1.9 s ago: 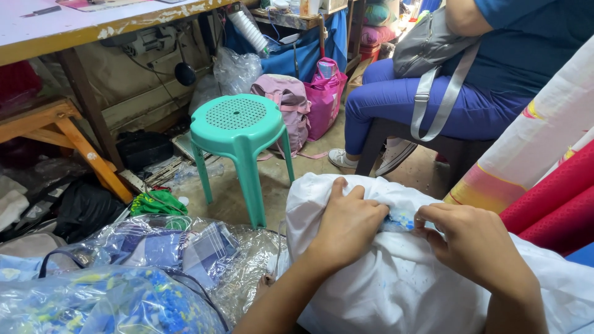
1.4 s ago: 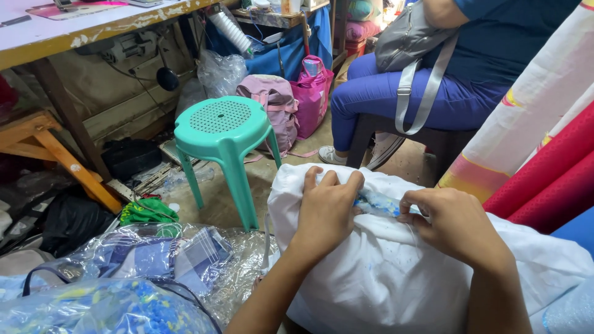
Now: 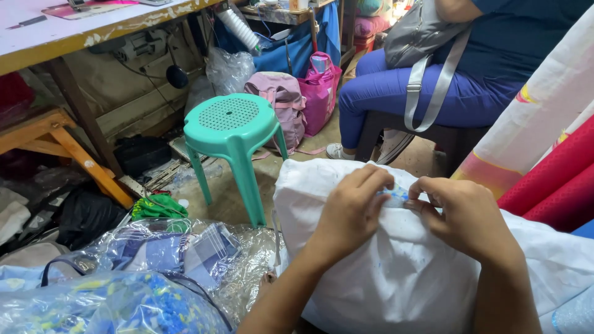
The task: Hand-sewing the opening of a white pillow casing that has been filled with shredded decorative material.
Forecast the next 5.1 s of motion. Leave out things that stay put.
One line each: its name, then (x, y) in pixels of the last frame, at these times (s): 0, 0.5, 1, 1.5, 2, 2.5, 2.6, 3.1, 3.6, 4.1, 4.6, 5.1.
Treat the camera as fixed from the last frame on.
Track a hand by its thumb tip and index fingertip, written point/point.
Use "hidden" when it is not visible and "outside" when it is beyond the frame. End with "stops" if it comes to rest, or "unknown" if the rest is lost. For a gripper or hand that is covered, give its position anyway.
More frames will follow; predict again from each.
sewing needle with white thread: hidden hidden hidden (413, 190) (408, 185) (418, 182) (420, 182) (431, 178) (407, 194) (405, 201) (402, 201) (398, 194)
left hand: (385, 195)/(390, 189) (388, 221)/(380, 201) (384, 203)/(389, 199) (380, 211)/(389, 218) (380, 216)/(390, 191) (378, 211)/(385, 201) (377, 202)/(381, 196) (376, 207)/(388, 199) (384, 214)/(399, 208) (382, 211)/(397, 204) (383, 210)/(393, 205) (388, 205)/(389, 202)
right hand: (420, 205)/(416, 201) (420, 206)/(411, 202) (432, 187)/(427, 147) (429, 186)/(416, 189) (420, 181)/(408, 182) (400, 190)/(395, 195) (410, 188)/(406, 199) (442, 180)/(437, 172) (423, 185)/(411, 193) (419, 195)/(408, 197) (412, 197)/(403, 200) (408, 192)/(402, 194)

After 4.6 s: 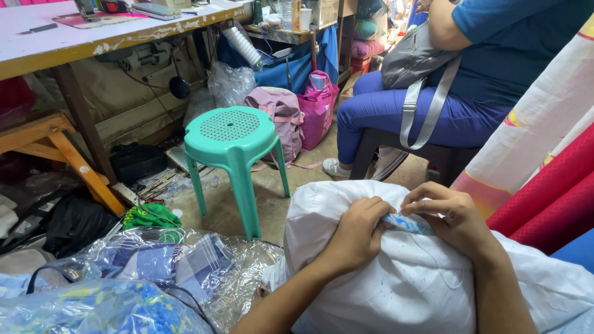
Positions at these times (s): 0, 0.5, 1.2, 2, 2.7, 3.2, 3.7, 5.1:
white stuffed pillow: (416, 267) (413, 266) (414, 265) (413, 263) (426, 265) (426, 263) (428, 273) (406, 272)
sewing needle with white thread: (400, 214) (397, 208) (396, 219) (452, 234) (503, 279) hidden hidden hidden
left hand: (382, 223)/(392, 219) (387, 218)/(388, 216) (388, 213)/(390, 210) (379, 219)/(407, 220) (393, 211)/(417, 202) (394, 211)/(418, 193) (399, 228)/(408, 219) (375, 244)/(358, 227)
right hand: (410, 212)/(401, 214) (406, 206)/(400, 208) (404, 220)/(402, 217) (488, 240)/(483, 239) (525, 295)/(575, 250) unknown

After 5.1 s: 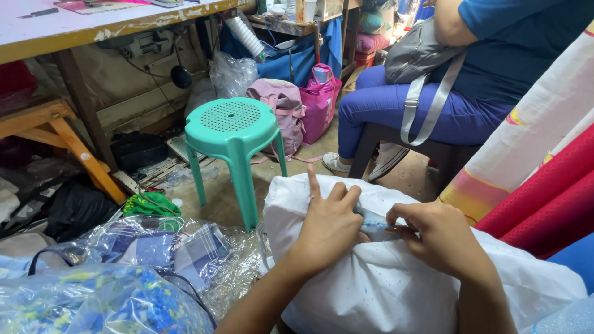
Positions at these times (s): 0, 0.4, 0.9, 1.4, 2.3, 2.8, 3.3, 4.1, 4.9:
white stuffed pillow: (401, 267) (401, 264) (406, 261) (409, 265) (409, 265) (416, 275) (415, 274) (416, 273) (413, 268)
sewing needle with white thread: hidden hidden hidden hidden hidden (423, 199) (404, 214) (401, 222) (409, 223)
left hand: (372, 239)/(355, 221) (368, 226)/(352, 211) (381, 214)/(362, 202) (389, 221)/(389, 197) (386, 219)/(385, 222) (387, 232)/(396, 232) (381, 230)/(395, 226) (387, 227)/(396, 222) (389, 217)/(393, 213)
right hand: (404, 232)/(394, 225) (408, 225)/(401, 219) (418, 213)/(408, 205) (421, 216)/(409, 209) (419, 222)/(413, 209) (443, 208)/(427, 198) (412, 210)/(405, 211) (408, 223)/(405, 224) (416, 228)/(415, 215)

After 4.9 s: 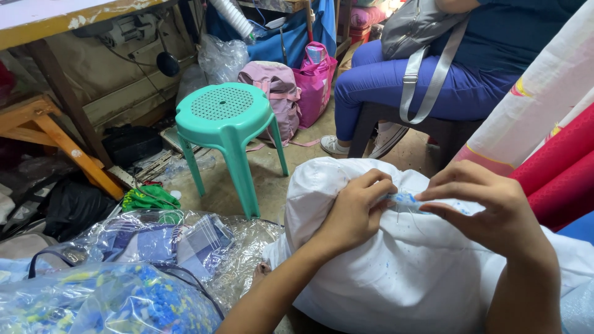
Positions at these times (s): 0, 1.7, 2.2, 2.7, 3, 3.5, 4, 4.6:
sewing needle with white thread: (411, 208) (535, 250) (471, 217) (422, 191) (397, 178) (407, 184) (407, 187) (403, 192)
left hand: (389, 201)/(394, 196) (389, 204)/(410, 198) (390, 206)/(426, 185) (387, 196)/(391, 178) (386, 203)/(391, 182) (384, 199)/(386, 187) (388, 201)/(389, 190) (387, 199)/(389, 192)
right hand: (419, 213)/(417, 199) (566, 286)/(576, 275) unknown

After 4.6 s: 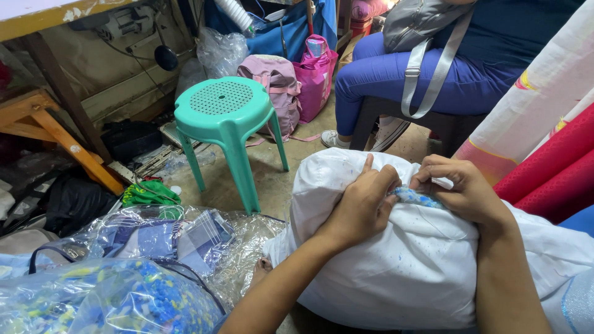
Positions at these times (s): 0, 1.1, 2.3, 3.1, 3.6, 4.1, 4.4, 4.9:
white stuffed pillow: (422, 244) (419, 244) (414, 240) (420, 245) (426, 247) (428, 246) (415, 237) (417, 232)
sewing needle with white thread: (407, 189) (400, 190) (379, 190) (503, 241) hidden hidden hidden hidden
left hand: (392, 197)/(394, 190) (391, 192)/(376, 183) (380, 183)/(381, 173) (391, 196)/(414, 187) (394, 197)/(405, 189) (404, 199)/(418, 191) (385, 186)/(392, 171) (405, 198)/(377, 183)
right hand: (416, 187)/(412, 190) (410, 189)/(409, 196) (390, 187)/(385, 192) (554, 269)/(544, 270) (581, 273)/(563, 288) outside/(561, 214) (395, 193)/(402, 188) (414, 192)/(420, 192)

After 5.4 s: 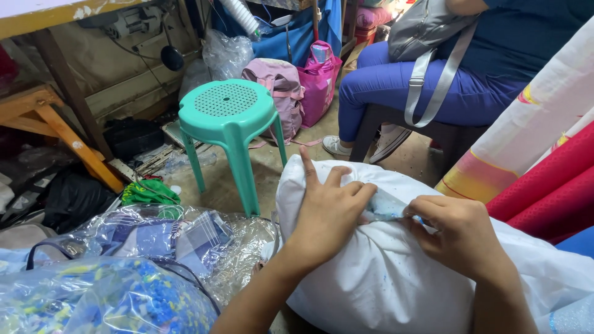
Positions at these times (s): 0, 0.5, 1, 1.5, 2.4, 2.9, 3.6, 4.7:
white stuffed pillow: (410, 255) (417, 254) (418, 253) (415, 254) (425, 266) stops
sewing needle with white thread: hidden hidden hidden hidden (440, 207) (428, 210) (421, 215) (409, 229)
left hand: (369, 212)/(363, 194) (389, 207)/(367, 199) (379, 202)/(382, 202) (380, 205)/(381, 209) (404, 221)/(411, 220) (402, 221)/(415, 216) (395, 219)/(410, 219) (400, 214)/(405, 215)
right hand: (412, 222)/(412, 222) (409, 205)/(415, 209) (414, 203)/(419, 207) (414, 208)/(416, 213) (454, 207)/(446, 206) (436, 205)/(431, 208) (429, 210)/(430, 219) (454, 213)/(444, 133)

